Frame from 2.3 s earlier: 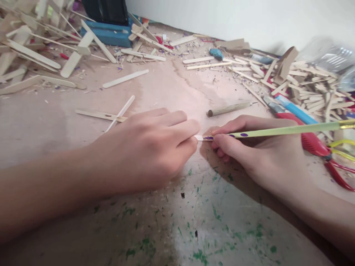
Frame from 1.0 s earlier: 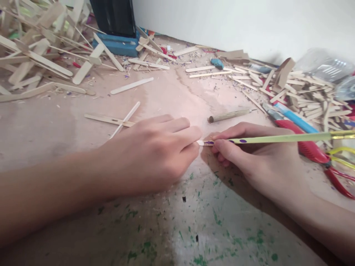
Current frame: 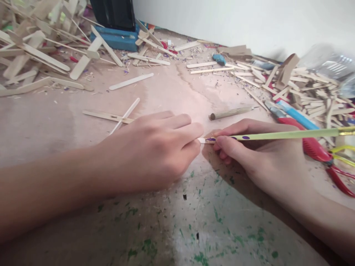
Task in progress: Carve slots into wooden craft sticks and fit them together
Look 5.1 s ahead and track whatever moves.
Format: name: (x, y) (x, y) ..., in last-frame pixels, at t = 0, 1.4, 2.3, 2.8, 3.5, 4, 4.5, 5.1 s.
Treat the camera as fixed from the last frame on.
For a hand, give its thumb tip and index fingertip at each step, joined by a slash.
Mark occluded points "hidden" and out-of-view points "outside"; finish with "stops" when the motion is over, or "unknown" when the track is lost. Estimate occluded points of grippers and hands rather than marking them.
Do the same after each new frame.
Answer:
right hand: (212, 137)/(217, 142) (215, 139)/(220, 144) (216, 138)/(220, 144) (218, 138)/(222, 143) (217, 139)/(223, 146) (216, 140)/(223, 147) (217, 140)/(224, 147) (216, 139)/(220, 145)

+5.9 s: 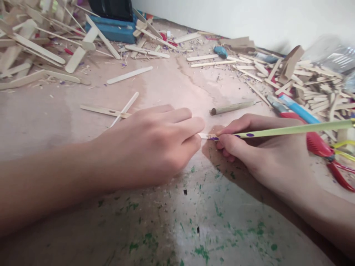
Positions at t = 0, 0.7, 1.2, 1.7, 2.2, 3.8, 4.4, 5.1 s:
yellow-green pencil with purple spots: (285, 131) (286, 131) (286, 131) (295, 127) (317, 126) outside hidden hidden
red utility knife: (298, 120) (298, 120) (298, 120) (298, 120) (298, 120) (323, 101) (208, 224) (204, 223)
left hand: (193, 141)/(181, 150) (192, 141)/(181, 151) (192, 140)/(180, 153) (193, 141)/(184, 151) (190, 139)/(191, 147) unknown
right hand: (217, 134)/(221, 140) (218, 134)/(222, 140) (217, 135)/(223, 142) (220, 132)/(226, 141) (232, 123)/(232, 136) (313, 101)/(308, 93) unknown

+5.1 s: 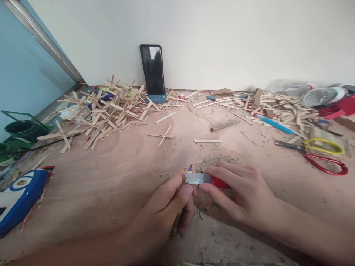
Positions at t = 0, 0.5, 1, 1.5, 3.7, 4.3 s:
red utility knife: (212, 180) (213, 179) (213, 179) (226, 169) (230, 164) (214, 184)
left hand: (199, 184)/(189, 203) (200, 183)/(188, 208) (199, 183)/(188, 209) (199, 185)/(193, 202) (201, 190)/(192, 210) (196, 188)/(192, 207)
right hand: (203, 182)/(205, 181) (203, 181)/(207, 182) (205, 182)/(208, 182) (217, 171)/(218, 174) (221, 160)/(228, 169) (206, 189)/(207, 183)

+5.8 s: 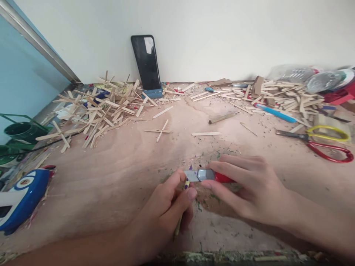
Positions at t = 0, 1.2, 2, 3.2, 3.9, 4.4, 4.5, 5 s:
red utility knife: (215, 176) (212, 177) (224, 165) (212, 178) (221, 172) (213, 183) stops
left hand: (197, 184)/(187, 199) (198, 186)/(188, 202) (202, 188)/(192, 198) (199, 189)/(189, 205) (202, 195)/(188, 203) (204, 196)/(185, 203) (204, 197)/(183, 202) (201, 194)/(185, 201)
right hand: (204, 179)/(209, 175) (200, 181)/(207, 177) (211, 168)/(220, 171) (201, 182)/(208, 178) (208, 177)/(216, 178) (202, 188)/(203, 178) (201, 187)/(203, 179) (200, 187)/(206, 177)

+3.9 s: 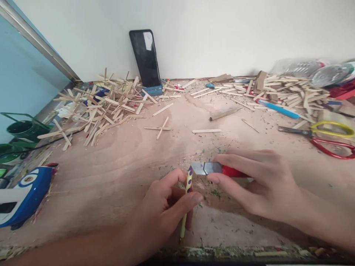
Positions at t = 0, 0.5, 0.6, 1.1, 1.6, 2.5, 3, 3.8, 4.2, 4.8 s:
yellow-green pencil with purple spots: (186, 205) (184, 203) (184, 203) (185, 203) (186, 207) (184, 186) (188, 193) (191, 200) stops
red utility knife: (222, 169) (214, 180) (214, 179) (213, 178) (229, 157) (223, 166) (218, 173) (216, 175) (234, 158) (219, 174)
left hand: (203, 192)/(189, 200) (205, 193)/(186, 199) (205, 194)/(184, 199) (202, 191)/(186, 198) (210, 195)/(190, 202) (192, 170)/(191, 174) (193, 176)/(196, 190) (196, 178)/(195, 203) (195, 176)/(194, 192) (193, 179)/(200, 194)
right hand: (209, 174)/(217, 175) (203, 185)/(204, 175) (202, 184)/(204, 176) (201, 184)/(207, 175) (216, 158)/(223, 162) (209, 169)/(215, 168) (205, 178)/(211, 174) (204, 179)/(210, 174) (219, 156)/(226, 161) (206, 179)/(218, 179)

